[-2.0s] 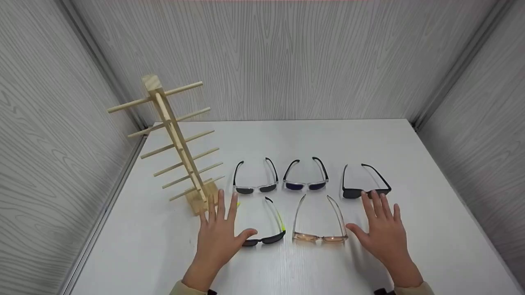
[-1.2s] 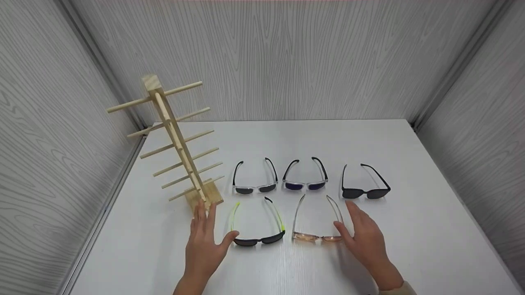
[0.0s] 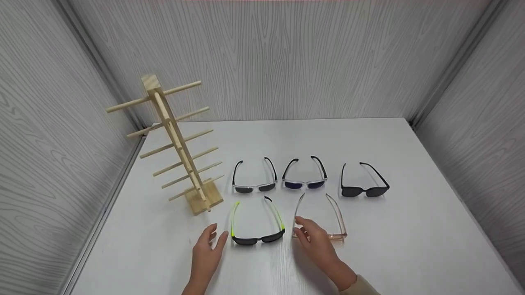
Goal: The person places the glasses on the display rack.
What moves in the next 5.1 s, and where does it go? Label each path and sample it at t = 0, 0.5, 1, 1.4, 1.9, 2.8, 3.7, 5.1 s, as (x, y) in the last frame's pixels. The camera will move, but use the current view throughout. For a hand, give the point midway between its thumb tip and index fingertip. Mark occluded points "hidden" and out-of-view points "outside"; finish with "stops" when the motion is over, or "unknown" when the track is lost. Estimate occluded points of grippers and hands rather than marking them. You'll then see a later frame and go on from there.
black sunglasses with neon yellow arms: (259, 238) (259, 238) (259, 239) (257, 239) (254, 237) (248, 234) (234, 226) (215, 209)
left hand: (219, 223) (223, 225) (227, 225) (229, 227) (226, 226) (216, 227) (200, 223) (183, 206)
right hand: (290, 219) (279, 223) (277, 224) (274, 226) (272, 220) (264, 210) (248, 201) (229, 186)

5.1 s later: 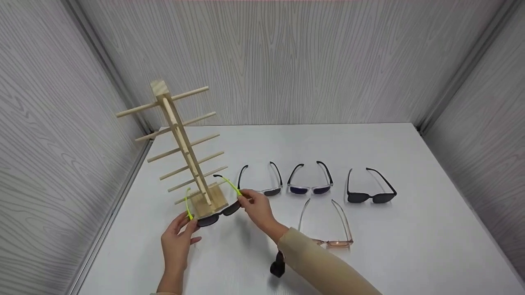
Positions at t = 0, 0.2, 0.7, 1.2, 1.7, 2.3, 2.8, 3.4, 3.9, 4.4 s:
left hand: (189, 210) (187, 209) (184, 206) (184, 205) (182, 207) (180, 216) (189, 225) (206, 228) (220, 227) (234, 224)
right hand: (234, 190) (232, 189) (229, 189) (228, 189) (231, 189) (245, 193) (254, 201) (270, 203) (286, 201) (307, 201)

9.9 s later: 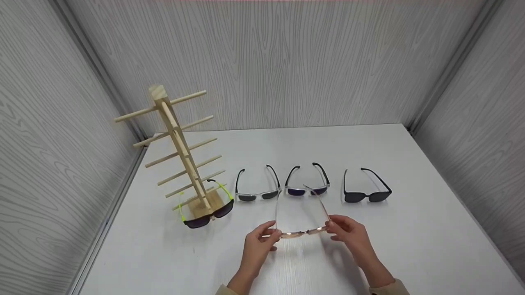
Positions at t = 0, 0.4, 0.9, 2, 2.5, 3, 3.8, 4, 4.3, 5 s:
translucent pink glasses: (305, 233) (300, 231) (292, 229) (274, 222) (267, 220) (256, 219) (241, 218) (239, 216) (231, 215) (215, 211)
left hand: (275, 222) (270, 221) (261, 218) (242, 216) (235, 217) (224, 218) (208, 218) (204, 217) (196, 215) (181, 209)
right hand: (325, 215) (319, 213) (311, 210) (293, 200) (284, 197) (273, 196) (257, 190) (254, 189) (247, 188) (234, 183)

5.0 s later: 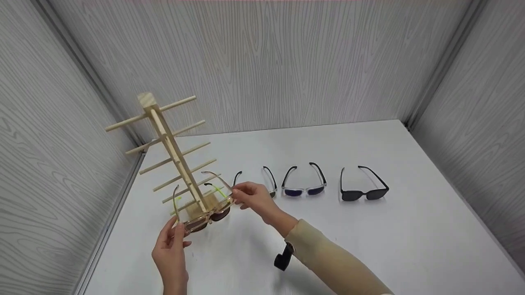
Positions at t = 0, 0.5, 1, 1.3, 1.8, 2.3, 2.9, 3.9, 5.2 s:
left hand: (176, 214) (168, 209) (170, 210) (169, 209) (168, 217) (173, 221) (188, 228) (222, 223) (242, 204)
right hand: (229, 187) (221, 184) (221, 186) (220, 186) (226, 190) (236, 196) (246, 203) (264, 203) (276, 192)

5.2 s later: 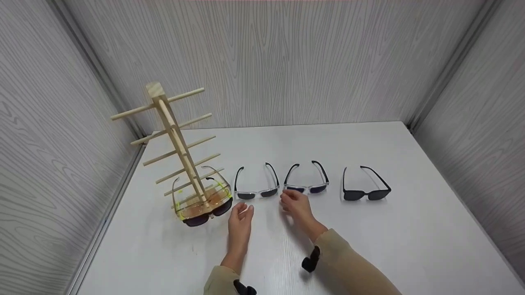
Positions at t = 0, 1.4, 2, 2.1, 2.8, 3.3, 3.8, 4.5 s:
clear-framed sunglasses with dark gray lenses: (258, 193) (258, 193) (256, 190) (257, 190) (264, 189) (267, 193) (269, 200) (271, 206)
right hand: (279, 189) (272, 184) (271, 182) (272, 181) (280, 178) (283, 182) (285, 187) (287, 193)

